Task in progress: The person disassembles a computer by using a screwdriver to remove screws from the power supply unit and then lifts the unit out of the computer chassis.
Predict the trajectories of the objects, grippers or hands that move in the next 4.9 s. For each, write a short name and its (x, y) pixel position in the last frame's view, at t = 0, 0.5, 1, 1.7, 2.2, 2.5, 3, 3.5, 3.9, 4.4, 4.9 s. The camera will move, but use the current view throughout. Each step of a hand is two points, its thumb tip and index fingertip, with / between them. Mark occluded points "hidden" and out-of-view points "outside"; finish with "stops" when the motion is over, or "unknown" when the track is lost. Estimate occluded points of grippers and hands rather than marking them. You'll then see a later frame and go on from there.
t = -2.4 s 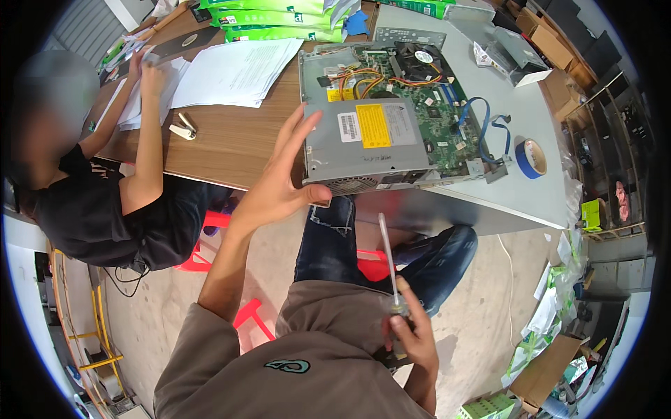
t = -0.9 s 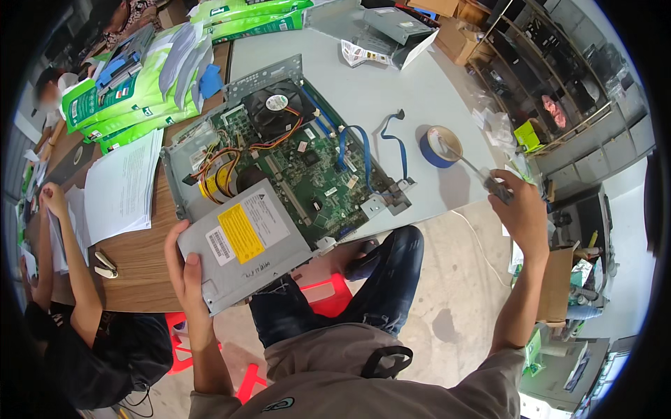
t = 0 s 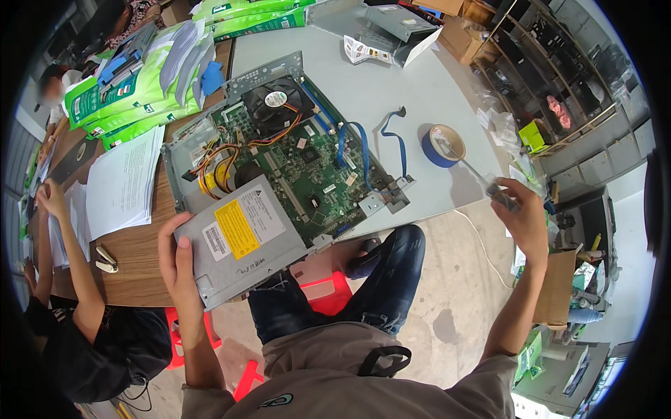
long screwdriver with plastic-wrapped yellow and black handle: (485, 184) (489, 188) (489, 179) (506, 186) (435, 241) (404, 244) (391, 251) (382, 258) (384, 255) (381, 265) (378, 202)
small metal screw: hidden hidden hidden hidden (285, 178) (261, 196) (228, 258) (207, 306) (209, 305) hidden hidden
left hand: (183, 237)/(185, 218) (186, 237)/(187, 218) (186, 235)/(188, 219) (237, 153)/(250, 127) (274, 178)/(291, 170) (253, 199)/(262, 193) (195, 285)/(198, 273) (203, 299)/(205, 294) (205, 299)/(208, 290) (214, 306)/(215, 297) (217, 302)/(214, 289)
right hand: (499, 205)/(501, 181) (500, 209)/(504, 185) (504, 198)/(507, 174) (528, 232)/(535, 201) (463, 276)/(465, 236) (436, 280)/(431, 239) (427, 282)/(418, 240) (414, 292)/(405, 247) (416, 287)/(409, 240) (416, 291)/(411, 247) (479, 193)/(468, 106)

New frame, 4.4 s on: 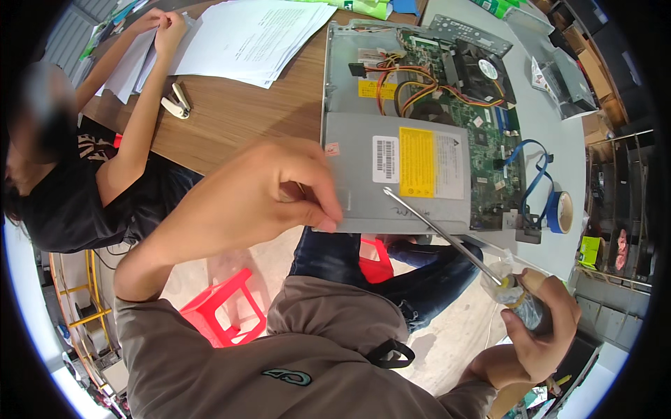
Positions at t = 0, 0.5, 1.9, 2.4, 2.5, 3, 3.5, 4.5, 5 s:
long screwdriver with plastic-wrapped yellow and black handle: (498, 281) (540, 231) (538, 222) (544, 229) (545, 235) (467, 272) hidden hidden hidden
left hand: (323, 227)/(337, 219) (325, 224)/(337, 209) (326, 227)/(347, 210) (322, 220)/(345, 209) (325, 218)/(345, 208) (328, 211)/(344, 204) (340, 202)/(344, 181) (334, 200)/(346, 182) (326, 206)/(330, 195)
right hand: (507, 320)/(533, 282) (615, 282)/(626, 216) unknown

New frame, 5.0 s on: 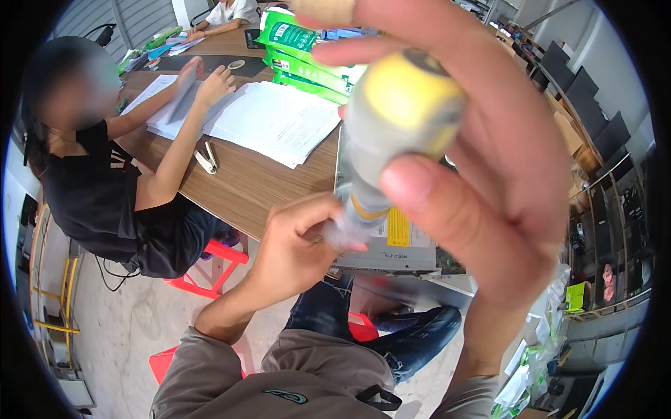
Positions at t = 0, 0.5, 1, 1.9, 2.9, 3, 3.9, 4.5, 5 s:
long screwdriver with plastic-wrapped yellow and black handle: (371, 199) (375, 189) (375, 206) (355, 204) (380, 175) (391, 206) (394, 161) (402, 179) (467, 180)
left hand: (353, 236)/(358, 227) (340, 225)/(362, 222) (345, 238)/(371, 209) (340, 233)/(361, 223) (341, 232)/(363, 223) (349, 236)/(369, 221) (347, 232)/(364, 224) (346, 233)/(362, 221) (338, 252)/(342, 245)
right hand: (403, 218)/(389, 80) (406, 249)/(384, 129) (385, 241)/(344, 133) (364, 305)/(306, 259) (469, 180)/(462, 167) (531, 197)/(520, 182) (569, 187)/(563, 174) (456, 130)/(458, 95) (546, 165)/(544, 127)

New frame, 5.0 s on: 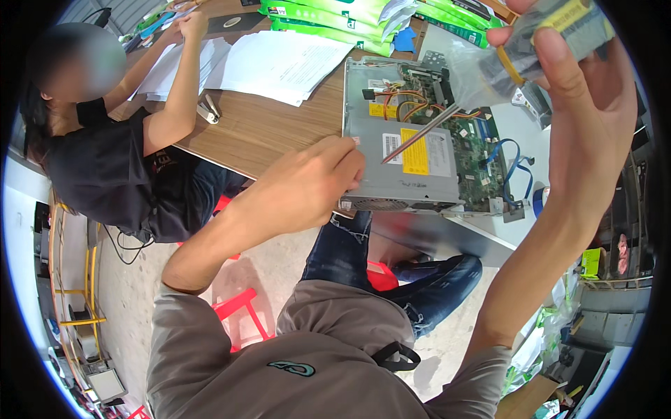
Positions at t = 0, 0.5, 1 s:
long screwdriver with plastic-wrapped yellow and black handle: (484, 86) (506, 113) (504, 115)
right hand: (571, 67)/(560, 33) (592, 103)/(587, 57) (568, 90)/(568, 35)

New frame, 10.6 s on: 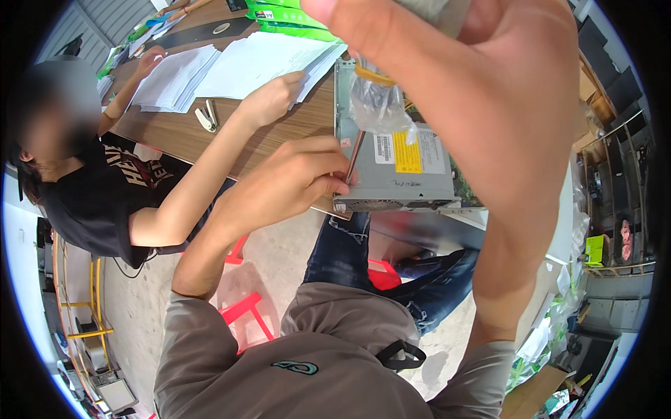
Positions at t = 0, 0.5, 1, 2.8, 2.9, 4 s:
left hand: (340, 185)/(341, 170) (331, 180)/(337, 174) (478, 136)/(485, 132) (407, 141)/(398, 122) (407, 143)/(395, 128) (401, 154)/(391, 140)

